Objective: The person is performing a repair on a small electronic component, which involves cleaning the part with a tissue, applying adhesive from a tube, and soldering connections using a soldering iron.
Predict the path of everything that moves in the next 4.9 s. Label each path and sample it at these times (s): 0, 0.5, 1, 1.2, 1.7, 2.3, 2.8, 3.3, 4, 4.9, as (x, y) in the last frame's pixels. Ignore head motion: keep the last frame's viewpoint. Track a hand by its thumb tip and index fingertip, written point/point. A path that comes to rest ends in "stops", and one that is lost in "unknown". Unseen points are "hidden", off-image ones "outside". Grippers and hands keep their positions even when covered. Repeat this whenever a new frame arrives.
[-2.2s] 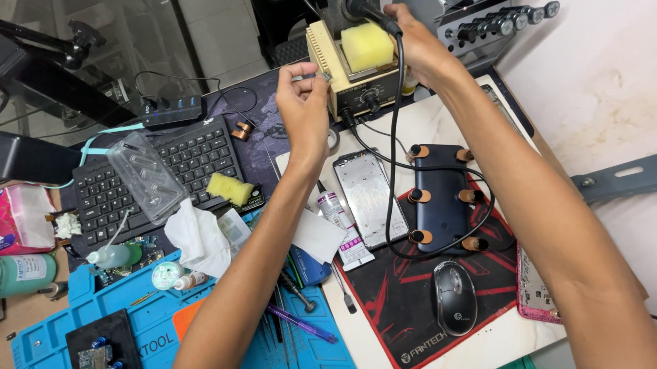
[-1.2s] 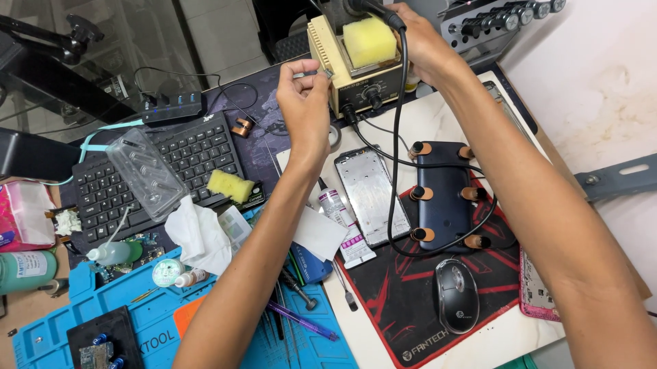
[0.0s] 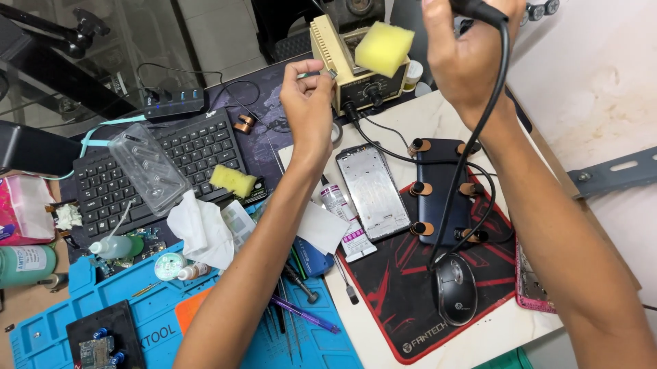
black soldering iron: hidden (448, 6) (392, 4) (383, 8) (379, 10) (379, 10) (384, 10) (380, 10) (399, 13) hidden
thick yellow sponge: hidden (382, 48) (379, 51) (379, 50) (379, 51) (379, 32) (376, 45) (372, 45) stops

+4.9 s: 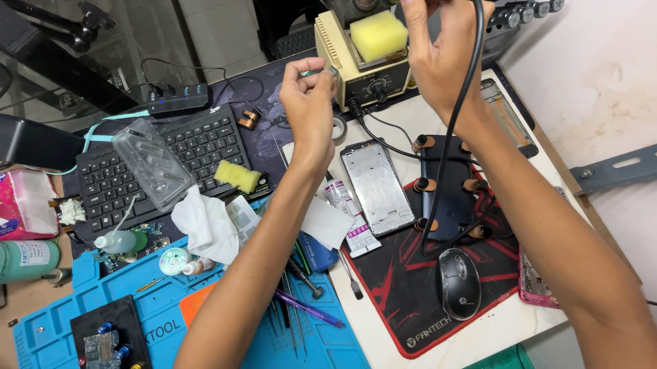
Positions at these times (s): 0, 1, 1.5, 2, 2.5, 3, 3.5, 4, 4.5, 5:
black soldering iron: hidden outside outside outside outside outside outside outside outside (481, 47)
small yellow bottle with white cap: (414, 72) (414, 72) (414, 72) (414, 72) (414, 72) (414, 72) (428, 81) (437, 102) stops
small electronic component: (331, 71) (311, 26) hidden hidden hidden (305, 12) (322, 18) (324, 20) (317, 23) (280, 34)
left hand: (325, 75)/(322, 65) (305, 36)/(307, 24) (305, 18)/(309, 9) (315, 11)/(316, 2) (311, 12)/(315, 1) (302, 19)/(298, 7) (317, 22)/(316, 13) (316, 25)/(320, 15) (311, 28)/(312, 19) (274, 40)/(269, 31)
right hand: outside/(414, 15) (366, 113)/(380, 121) (353, 122)/(373, 128) (353, 115)/(369, 125) (352, 123)/(374, 134) (438, 59)/(421, 39) (429, 93)/(425, 72) (429, 29)/(411, 18) (373, 5)/outside (536, 47)/(502, 38)

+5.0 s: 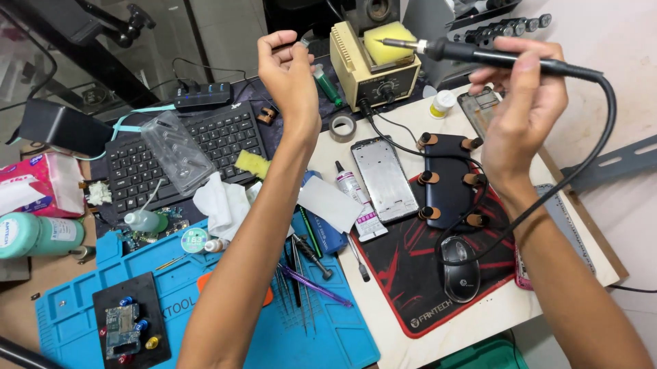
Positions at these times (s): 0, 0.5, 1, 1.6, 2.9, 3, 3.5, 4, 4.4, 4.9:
black soldering iron: (483, 56) (454, 115) (474, 99) (463, 73) (465, 76) (465, 73) (468, 83) (439, 85) (427, 72) (425, 64)
small electronic component: (304, 43) (325, 57) (326, 58) (322, 65) (325, 69) (324, 69) (321, 73) (320, 73) stops
left hand: (298, 48)/(294, 39) (325, 64)/(314, 51) (326, 64)/(316, 52) (321, 73)/(310, 59) (325, 77)/(313, 63) (323, 76)/(313, 62) (321, 81)/(311, 66) stops
right hand: (529, 56)/(500, 49) (507, 116)/(478, 108) (526, 106)/(504, 94) (491, 77)/(478, 70) (493, 79)/(478, 74) (496, 79)/(481, 71) (498, 88)/(484, 80) (457, 84)/(444, 81) (438, 71)/(428, 66) (438, 60)/(425, 62)

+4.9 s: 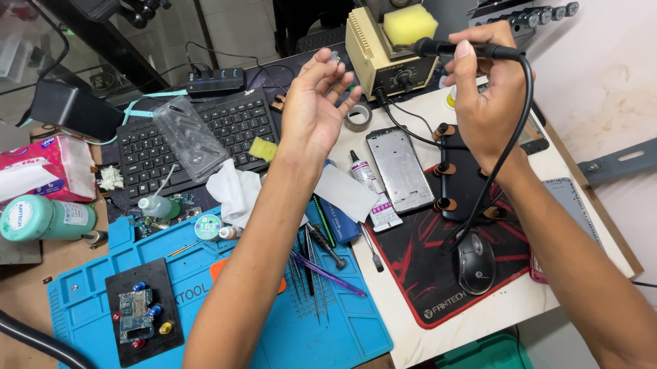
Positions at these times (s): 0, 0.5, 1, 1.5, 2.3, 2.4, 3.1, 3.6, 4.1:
black soldering iron: (452, 48) (385, 103) (356, 108) (340, 85) (348, 76) (346, 77) (351, 77) (358, 76) (357, 77)
small electronic component: (335, 57) (366, 58) (365, 62) (341, 42) (347, 39) (345, 39) (350, 39) (357, 38) (357, 38)
left hand: (336, 67)/(327, 54) (364, 63)/(355, 52) (362, 65)/(352, 57) (339, 46)/(332, 44) (345, 41)/(337, 40) (344, 43)/(335, 42) (350, 41)/(340, 40) (356, 41)/(347, 39) (356, 41)/(346, 40)
right hand: (468, 42)/(452, 46) (380, 123)/(370, 109) (443, 90)/(421, 83) (434, 22)/(415, 29) (424, 32)/(411, 25) (424, 33)/(413, 25) (420, 27)/(414, 29) stops

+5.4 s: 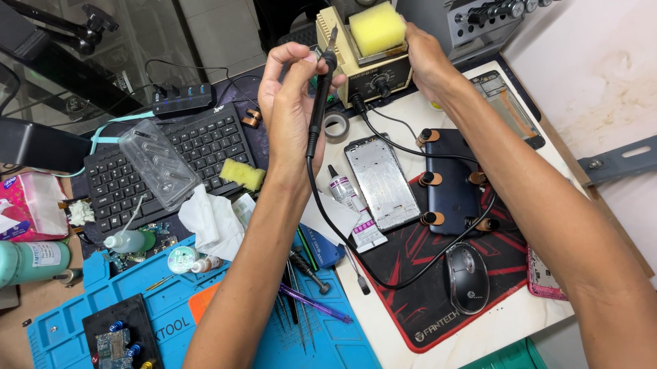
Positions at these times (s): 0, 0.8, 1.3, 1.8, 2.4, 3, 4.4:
right hand: (401, 25)/(393, 20) (402, 22)/(397, 18) (402, 18)/(411, 27) (380, 92)/(406, 97) (384, 88)/(398, 104) (417, 47)/(423, 53) (398, 23)/(395, 17)

